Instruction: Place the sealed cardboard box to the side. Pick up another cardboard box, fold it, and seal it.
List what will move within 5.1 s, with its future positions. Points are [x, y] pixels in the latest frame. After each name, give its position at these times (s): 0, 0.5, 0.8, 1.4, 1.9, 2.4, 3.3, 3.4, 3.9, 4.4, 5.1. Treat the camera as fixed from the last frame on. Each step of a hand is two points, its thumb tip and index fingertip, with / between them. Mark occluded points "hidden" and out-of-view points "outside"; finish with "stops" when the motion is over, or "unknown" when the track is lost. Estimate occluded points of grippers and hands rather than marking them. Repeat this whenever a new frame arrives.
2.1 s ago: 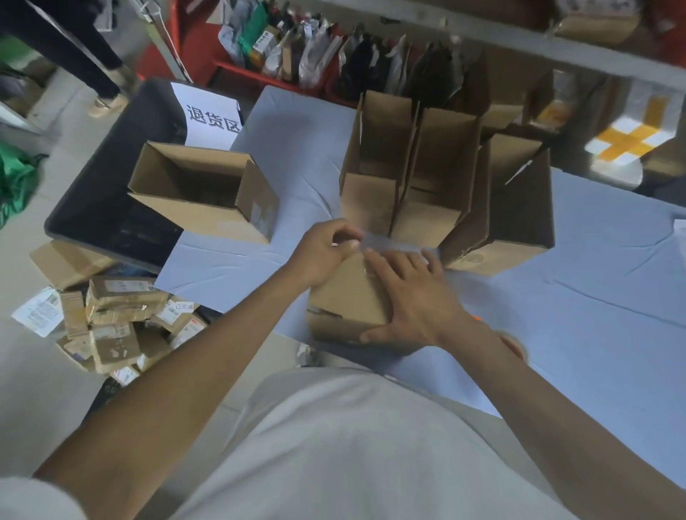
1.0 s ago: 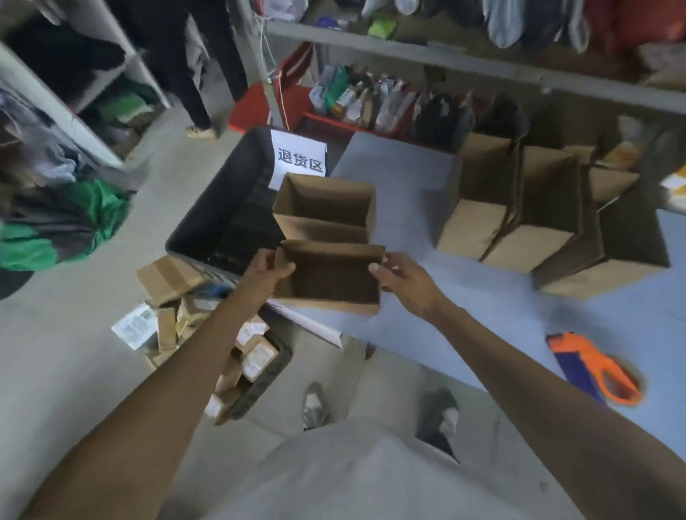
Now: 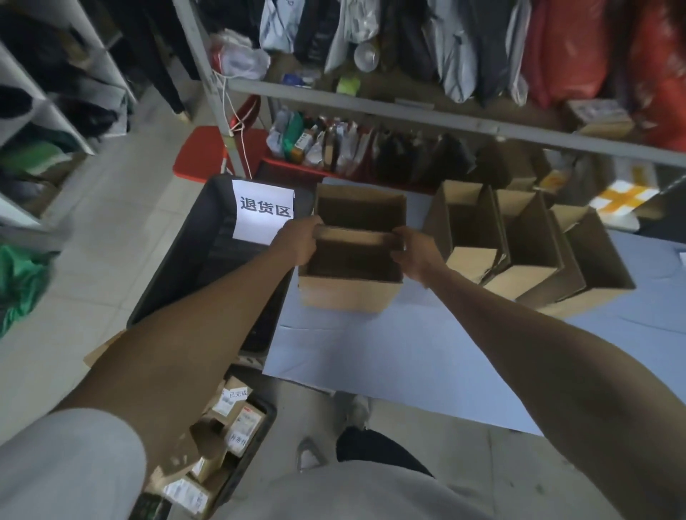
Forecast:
open cardboard box: [352, 272] [344, 268] [338, 261] stops
open cardboard box: [464, 228] [464, 228] [462, 236] [462, 253] [470, 321] [475, 336] [477, 337] [476, 335] [480, 359] [504, 385] [505, 378]
left hand: [311, 237]/[321, 227] [371, 230]/[371, 200] [443, 266]/[451, 243] [463, 279]/[468, 283] [485, 344]/[478, 305] [467, 339]/[458, 281] [483, 349]/[461, 321] [491, 340]/[467, 302] [534, 343]/[501, 301] [503, 350]/[496, 321] [508, 324]/[506, 329]
right hand: [396, 250]/[396, 230] [430, 241]/[431, 227] [505, 283]/[504, 259] [484, 295]/[493, 268] [513, 372]/[511, 363] [524, 368]/[532, 345] [528, 360]/[545, 345] [528, 366]/[544, 344] [523, 358]/[528, 338] [529, 345]/[522, 326] [526, 330]/[519, 330]

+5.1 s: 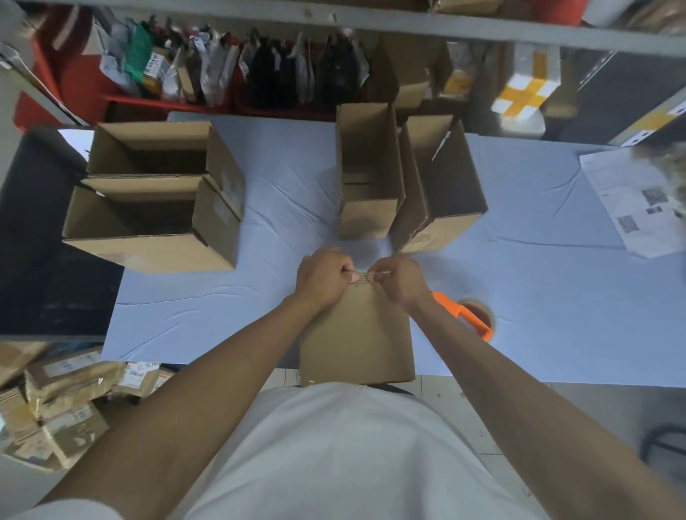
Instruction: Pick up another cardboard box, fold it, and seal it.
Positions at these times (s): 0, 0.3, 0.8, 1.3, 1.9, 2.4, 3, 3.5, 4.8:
orange and blue tape dispenser: [464, 315] [464, 315] [464, 315] [464, 315] [459, 302] [457, 299] [443, 303] [426, 303] [454, 304]
left hand: [354, 271]/[351, 278] [345, 260]/[353, 266] [368, 310]/[344, 265] [381, 316]/[395, 285] [413, 289]/[412, 273] [444, 287]/[447, 291] [421, 300]/[427, 299] [395, 303]/[408, 307] [433, 307]/[446, 309]
right hand: [373, 275]/[369, 276] [376, 275]/[367, 277] [375, 277]/[369, 278] [418, 310]/[425, 325] [452, 330]/[472, 302] [474, 334]/[476, 299] [454, 337]/[457, 303] [436, 333]/[444, 307] [459, 337]/[464, 301]

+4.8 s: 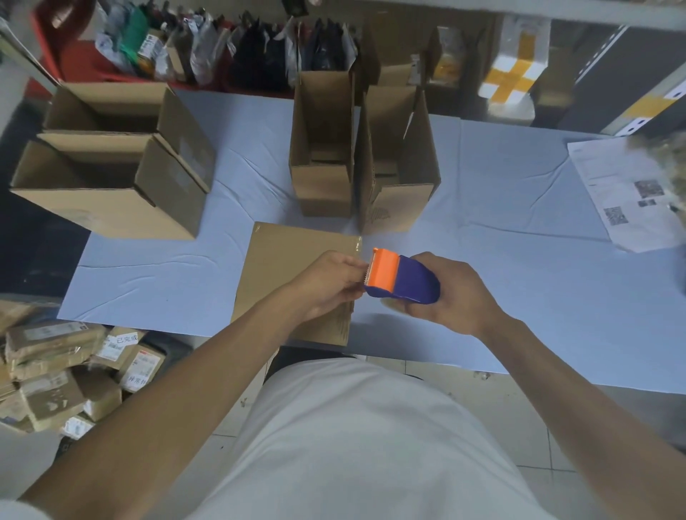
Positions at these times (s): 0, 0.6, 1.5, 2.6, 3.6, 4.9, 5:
open cardboard box: [297, 283] [297, 283] [297, 283] [288, 278] [294, 270] [302, 262] [305, 262]
orange and blue tape dispenser: [402, 279] [394, 279] [420, 283] [379, 279] [412, 273] [404, 282] [401, 281]
left hand: [371, 276]/[381, 278] [357, 275]/[366, 278] [296, 262]/[297, 268] [289, 259]/[305, 245] [339, 280]/[339, 276] [319, 274]/[305, 274] [326, 268]/[297, 262]
right hand: [391, 307]/[403, 271] [390, 311]/[394, 266] [419, 309]/[432, 282] [377, 300]/[395, 274] [399, 285]/[435, 280] [411, 307]/[409, 277] [407, 307]/[408, 278]

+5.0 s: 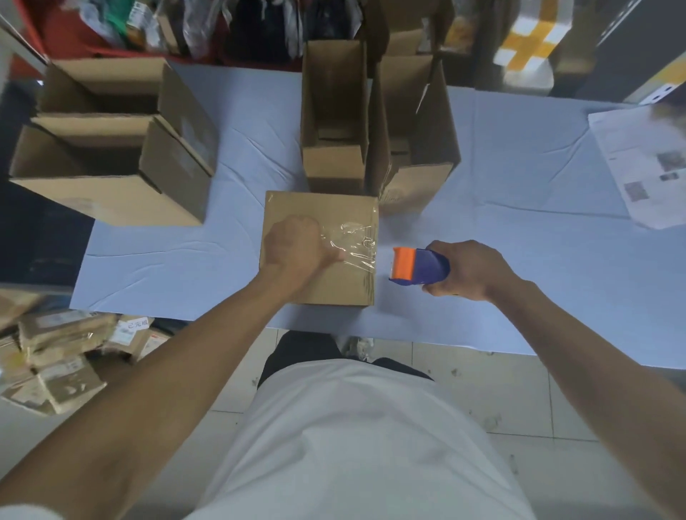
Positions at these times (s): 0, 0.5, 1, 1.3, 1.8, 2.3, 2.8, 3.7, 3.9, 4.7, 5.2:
open cardboard box: [319, 249] [319, 252] [318, 253] [315, 258] [267, 255] [280, 321] [290, 309] [292, 314] [294, 312] [294, 268] [289, 267]
orange and blue tape dispenser: [420, 267] [400, 266] [421, 253] [424, 248] [432, 255] stops
left hand: [341, 254]/[311, 249] [367, 261]/[378, 258] [376, 263]/[367, 269] [374, 278]/[370, 277] [312, 294]/[329, 280] [264, 284]/[275, 276] [279, 278]/[289, 274] [283, 276]/[283, 275] [282, 269]/[277, 278] [264, 277]/[252, 235] [272, 298]/[271, 228]
right hand: [425, 291]/[424, 262] [402, 286]/[409, 261] [414, 273]/[437, 244] [426, 276]/[420, 238] [336, 268]/[325, 257] [287, 280]/[284, 277] [276, 281]/[308, 282] [295, 275]/[296, 276] [302, 272]/[301, 271] [317, 290]/[345, 243] [339, 296]/[345, 251]

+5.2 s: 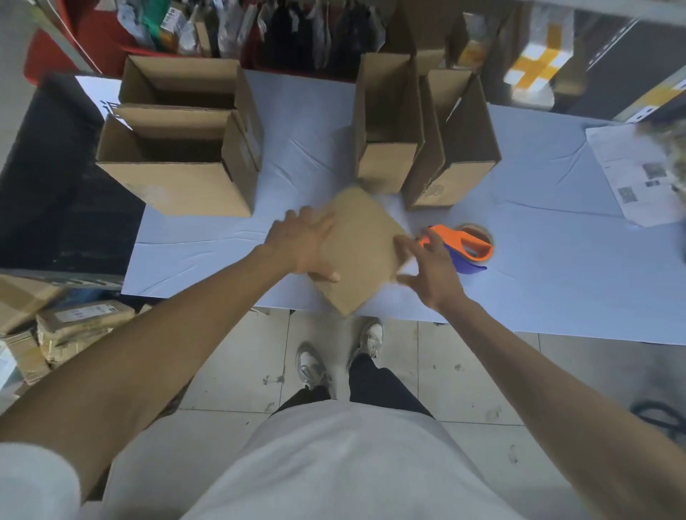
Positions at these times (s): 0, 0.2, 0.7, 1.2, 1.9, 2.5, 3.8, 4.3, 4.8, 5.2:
open cardboard box: [356, 249] [340, 251] [337, 263] [363, 278] [382, 251] [367, 257] [347, 244] stops
orange and blue tape dispenser: [460, 246] [460, 246] [460, 246] [460, 246] [460, 246] [460, 246] [428, 243] [419, 241] [458, 259] [439, 257]
left hand: [337, 278]/[331, 216] [330, 281]/[311, 235] [324, 292]/[327, 213] [361, 290]/[346, 226] [365, 205]/[364, 200] [391, 243]/[372, 211] [406, 225]/[413, 228] [391, 227]/[396, 230] [362, 225]/[361, 231] [363, 222]/[349, 197]
right hand: [394, 277]/[399, 237] [345, 303]/[367, 250] [366, 284]/[382, 255] [376, 250]/[387, 228] [387, 203]/[383, 207] [399, 214]/[394, 221] [427, 260]/[445, 238] [424, 260]/[433, 231] [466, 275]/[475, 254] [450, 270]/[458, 249]

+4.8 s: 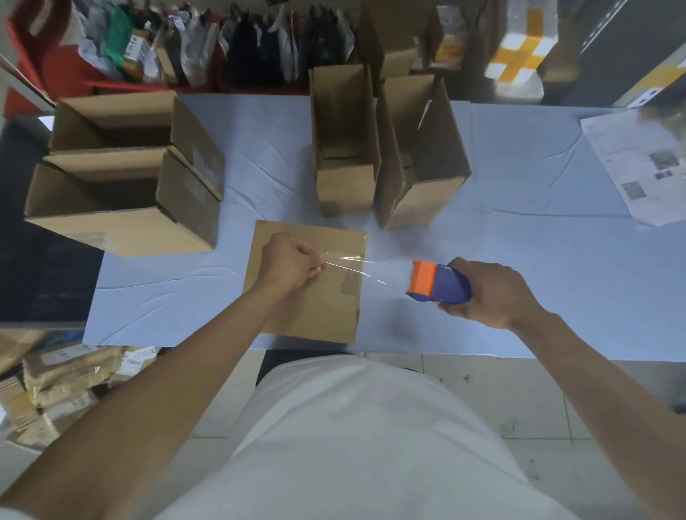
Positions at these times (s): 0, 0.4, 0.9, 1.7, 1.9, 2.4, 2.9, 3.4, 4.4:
open cardboard box: [304, 281] [300, 281] [301, 282] [301, 282] [301, 282] [302, 282] [302, 278] [303, 278] [287, 277]
orange and blue tape dispenser: [438, 283] [418, 280] [377, 276] [395, 267] [407, 289] [410, 290] [386, 291] [410, 258] [397, 285]
left hand: [322, 258]/[319, 266] [323, 255]/[303, 229] [358, 271]/[357, 267] [355, 266]/[356, 270] [318, 276]/[320, 283] [314, 277]/[291, 278] [357, 274]/[360, 262] [352, 274]/[371, 229] [349, 306]/[311, 273]
right hand: [442, 306]/[451, 281] [426, 300]/[434, 275] [379, 282]/[395, 270] [389, 293]/[399, 259] [418, 313]/[417, 283] [428, 312]/[426, 287] [401, 305]/[404, 286] [405, 280]/[432, 258] [352, 284]/[331, 246]

